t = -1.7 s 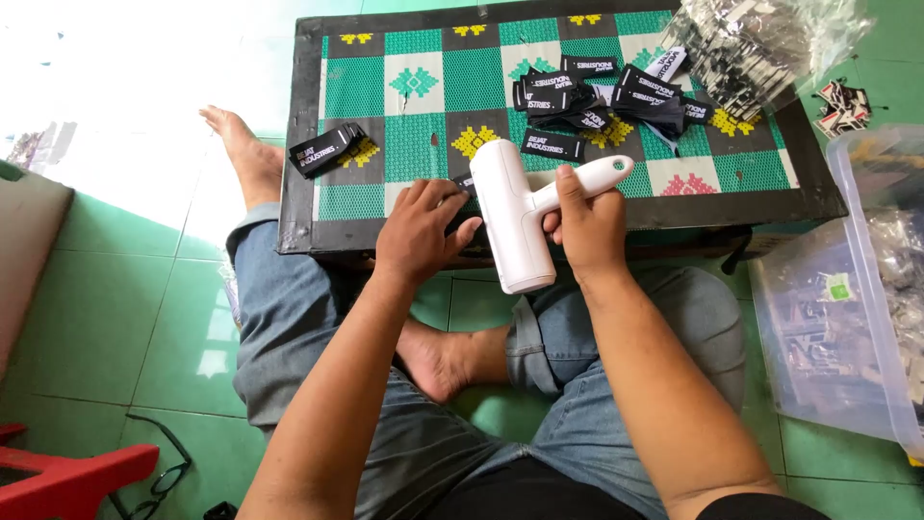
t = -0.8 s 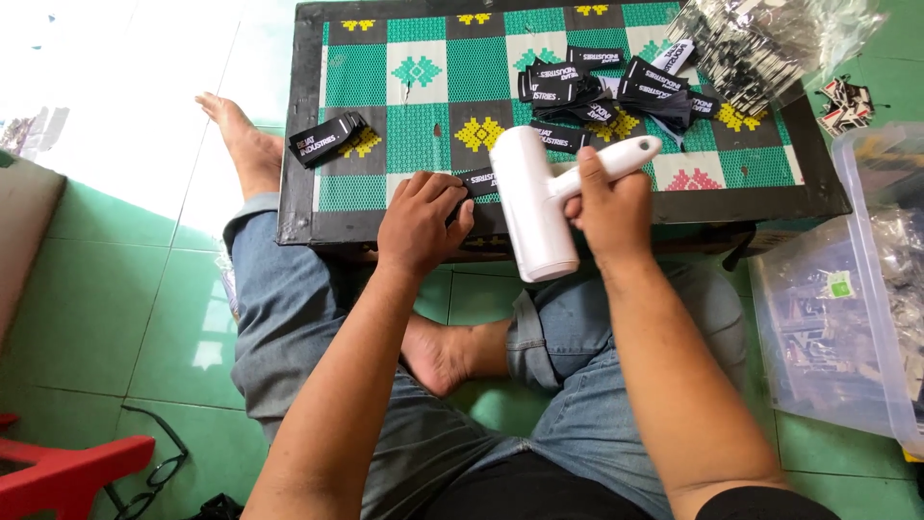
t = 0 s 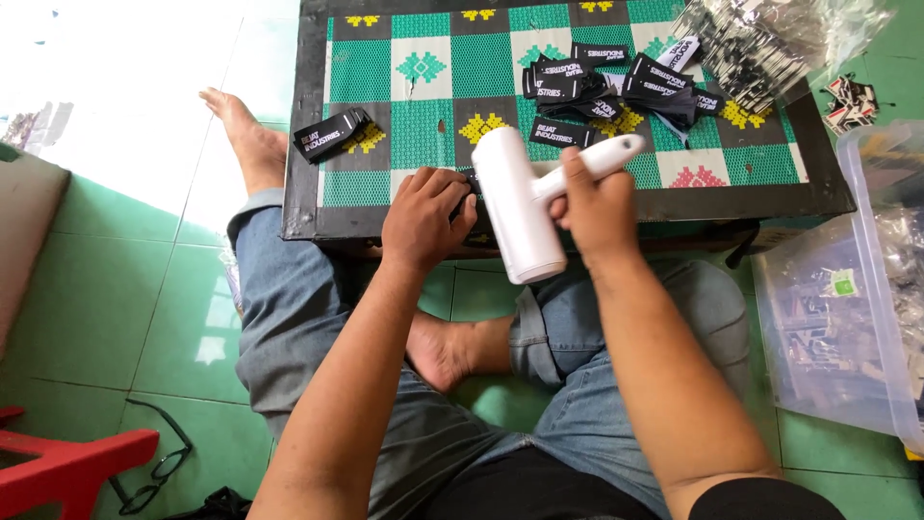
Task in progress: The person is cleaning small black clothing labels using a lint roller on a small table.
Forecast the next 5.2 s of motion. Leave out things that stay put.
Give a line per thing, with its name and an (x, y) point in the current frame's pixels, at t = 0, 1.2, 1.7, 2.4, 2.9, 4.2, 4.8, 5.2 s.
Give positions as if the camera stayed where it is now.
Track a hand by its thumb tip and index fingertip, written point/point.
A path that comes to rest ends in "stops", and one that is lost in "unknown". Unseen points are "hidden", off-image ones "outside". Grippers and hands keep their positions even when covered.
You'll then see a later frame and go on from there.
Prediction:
white lint roller: (533, 198) (560, 200) (556, 202) (589, 186) (592, 179) (590, 180) (545, 193) (552, 196)
black clothing label with white back: (471, 179) (478, 179) (477, 180) (481, 180) (481, 222) (495, 176) (481, 174) (484, 178)
left hand: (474, 198)/(467, 193) (466, 196)/(464, 192) (465, 195)/(464, 193) (473, 199)/(466, 193) (468, 232)/(464, 228) (492, 217)/(486, 186) (493, 217)/(482, 184) (486, 209)/(479, 186)
right hand: (570, 151)/(557, 192) (593, 154)/(581, 201) (589, 156)/(578, 202) (629, 133)/(614, 175) (646, 135)/(624, 169) (644, 135)/(624, 165) (590, 148)/(575, 180) (586, 149)/(575, 196)

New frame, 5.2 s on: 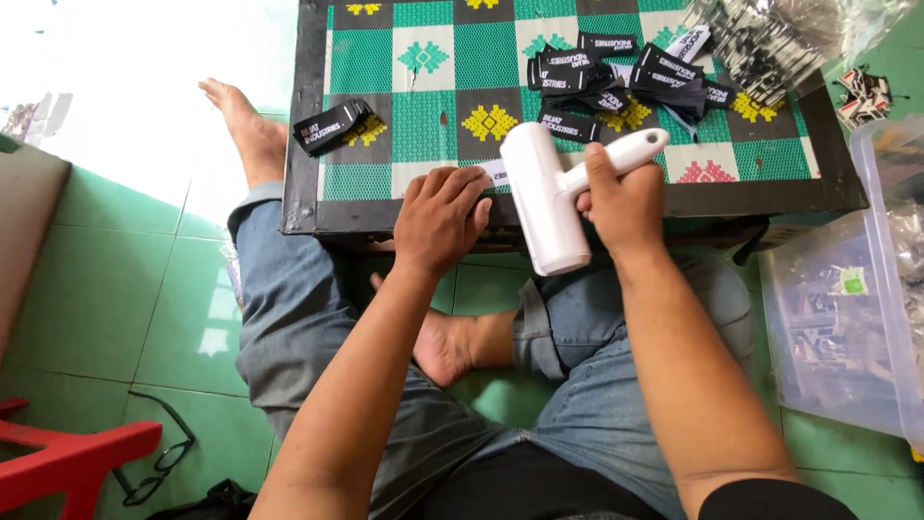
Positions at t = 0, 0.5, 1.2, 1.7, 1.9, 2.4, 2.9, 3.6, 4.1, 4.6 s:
white lint roller: (559, 192) (546, 197) (544, 199) (584, 195) (555, 194) (588, 193) (557, 197) (562, 198) (601, 174) (596, 178)
black clothing label with white back: (489, 173) (486, 173) (485, 173) (497, 175) (492, 175) (499, 175) (493, 176) (495, 176) (480, 168) (466, 167)
right hand: (595, 144)/(582, 192) (580, 152)/(567, 199) (585, 151)/(569, 200) (621, 148)/(604, 196) (599, 152)/(582, 195) (625, 143)/(608, 196) (589, 152)/(579, 201) (595, 155)/(583, 201) (657, 131)/(637, 163) (651, 135)/(631, 166)

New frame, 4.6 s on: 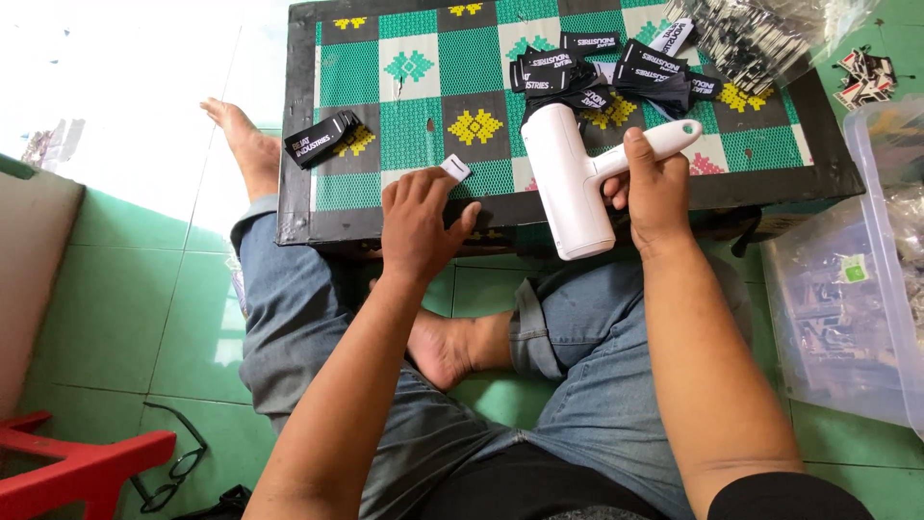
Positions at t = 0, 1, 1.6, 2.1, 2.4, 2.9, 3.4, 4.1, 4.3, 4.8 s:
white lint roller: (582, 175) (539, 205) (565, 189) (582, 193) (548, 208) (607, 159) (599, 166) (675, 143) (667, 145) (600, 172)
black clothing label with white back: (452, 170) hidden (490, 185) (495, 183) (482, 184) (489, 214) (310, 132) stops
black clothing label with white back: (542, 127) (542, 127) (542, 127) (542, 127) (542, 127) (542, 127) (542, 127) (585, 113) (554, 135) (492, 169)
left hand: (477, 205)/(454, 183) (498, 236)/(482, 187) (495, 233)/(480, 189) (494, 235)/(479, 189) (492, 234)/(479, 189) (472, 233)/(472, 219) (294, 127)/(294, 120) (556, 166)/(557, 126) (525, 184)/(519, 157) (478, 202)/(473, 177)
right hand: (633, 129)/(616, 161) (577, 159)/(561, 195) (608, 141)/(589, 189) (617, 146)/(600, 196) (574, 163)/(565, 205) (670, 115)/(646, 149) (660, 125)/(641, 152) (742, 125)/(692, 145) (741, 117)/(686, 156) (665, 132)/(639, 159)

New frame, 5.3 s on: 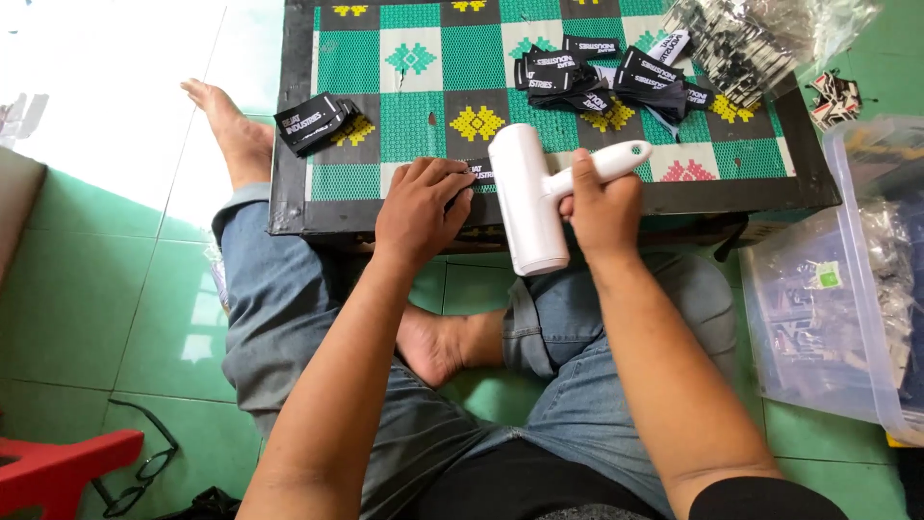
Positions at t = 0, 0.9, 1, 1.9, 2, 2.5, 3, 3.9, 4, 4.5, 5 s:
white lint roller: (544, 194) (552, 192) (529, 197) (533, 194) (546, 194) (531, 195) (526, 190) (536, 195) (549, 194) (530, 193) (536, 186)
black clothing label with white back: (475, 170) (466, 175) (462, 176) stops
right hand: (579, 152)/(564, 193) (598, 149)/(577, 191) (569, 155)/(554, 192) (563, 151)/(556, 195) (579, 147)/(570, 193) (562, 150)/(552, 199) (558, 142)/(545, 193) (567, 151)/(554, 197) (583, 148)/(569, 194) (557, 145)/(547, 195) (564, 136)/(552, 185)

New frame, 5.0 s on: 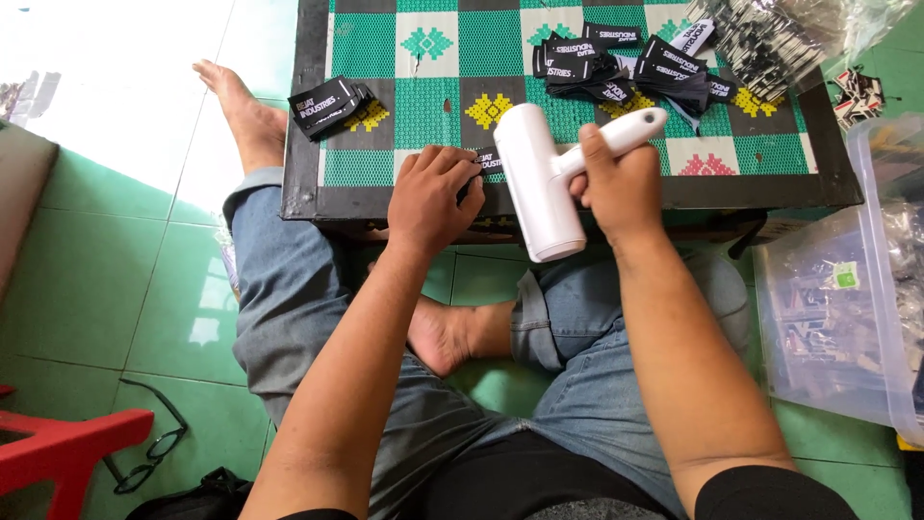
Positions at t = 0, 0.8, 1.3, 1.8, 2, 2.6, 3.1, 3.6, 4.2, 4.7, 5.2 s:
white lint roller: (554, 175) (590, 163) (587, 167) (588, 169) (587, 168) (588, 169) (589, 165) (539, 176) (536, 174) (562, 167) (576, 174)
black clothing label with white back: (488, 160) (497, 202) (495, 185) (485, 160) (484, 152) (477, 146) (498, 153) (478, 154) (477, 156) (487, 157) (494, 155)
left hand: (477, 180)/(476, 173) (481, 201)/(486, 196) (471, 193)/(501, 189) (472, 168)/(487, 159) (478, 147)/(463, 133) (475, 167)/(465, 155) (483, 177)/(478, 160) (472, 174)/(477, 162) stops
right hand: (586, 124)/(571, 175) (650, 122)/(629, 150) (646, 124)/(623, 152) (647, 126)/(624, 153) (647, 127)/(624, 154) (645, 127)/(621, 155) (648, 121)/(625, 151) (574, 129)/(559, 172) (564, 127)/(553, 179) (595, 119)/(580, 173) (607, 123)/(595, 174)

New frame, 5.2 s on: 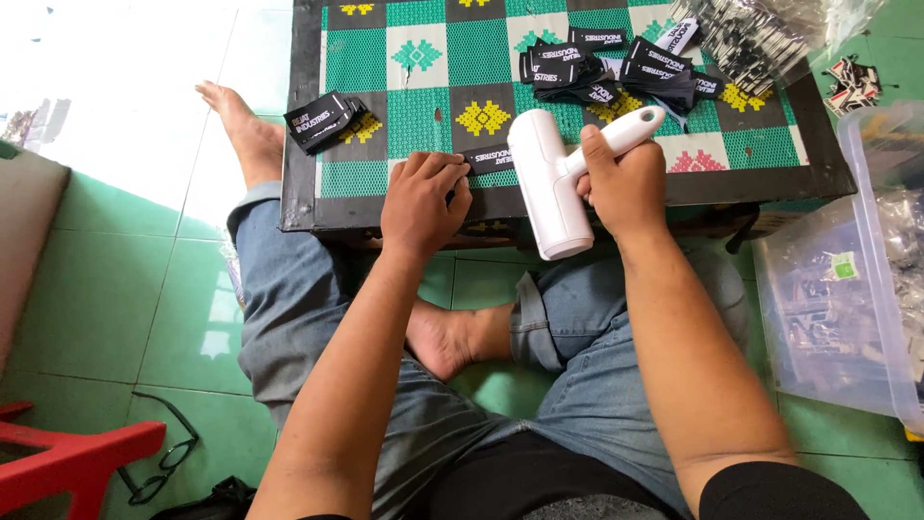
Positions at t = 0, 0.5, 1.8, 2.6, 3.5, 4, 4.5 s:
white lint roller: (563, 176) (548, 179) (565, 175) (584, 149) (579, 153) (536, 175) (554, 162)
left hand: (461, 181)/(466, 171) (462, 183)/(467, 171) (464, 184)/(466, 173) (457, 169)/(446, 127) (489, 192)/(484, 160) (476, 187)/(478, 165) (474, 186)/(479, 165)
right hand: (590, 125)/(582, 175) (582, 135)/(570, 170) (597, 126)/(589, 159) (638, 109)/(620, 134) (634, 113)/(614, 140) (567, 127)/(555, 170) (584, 112)/(569, 165)

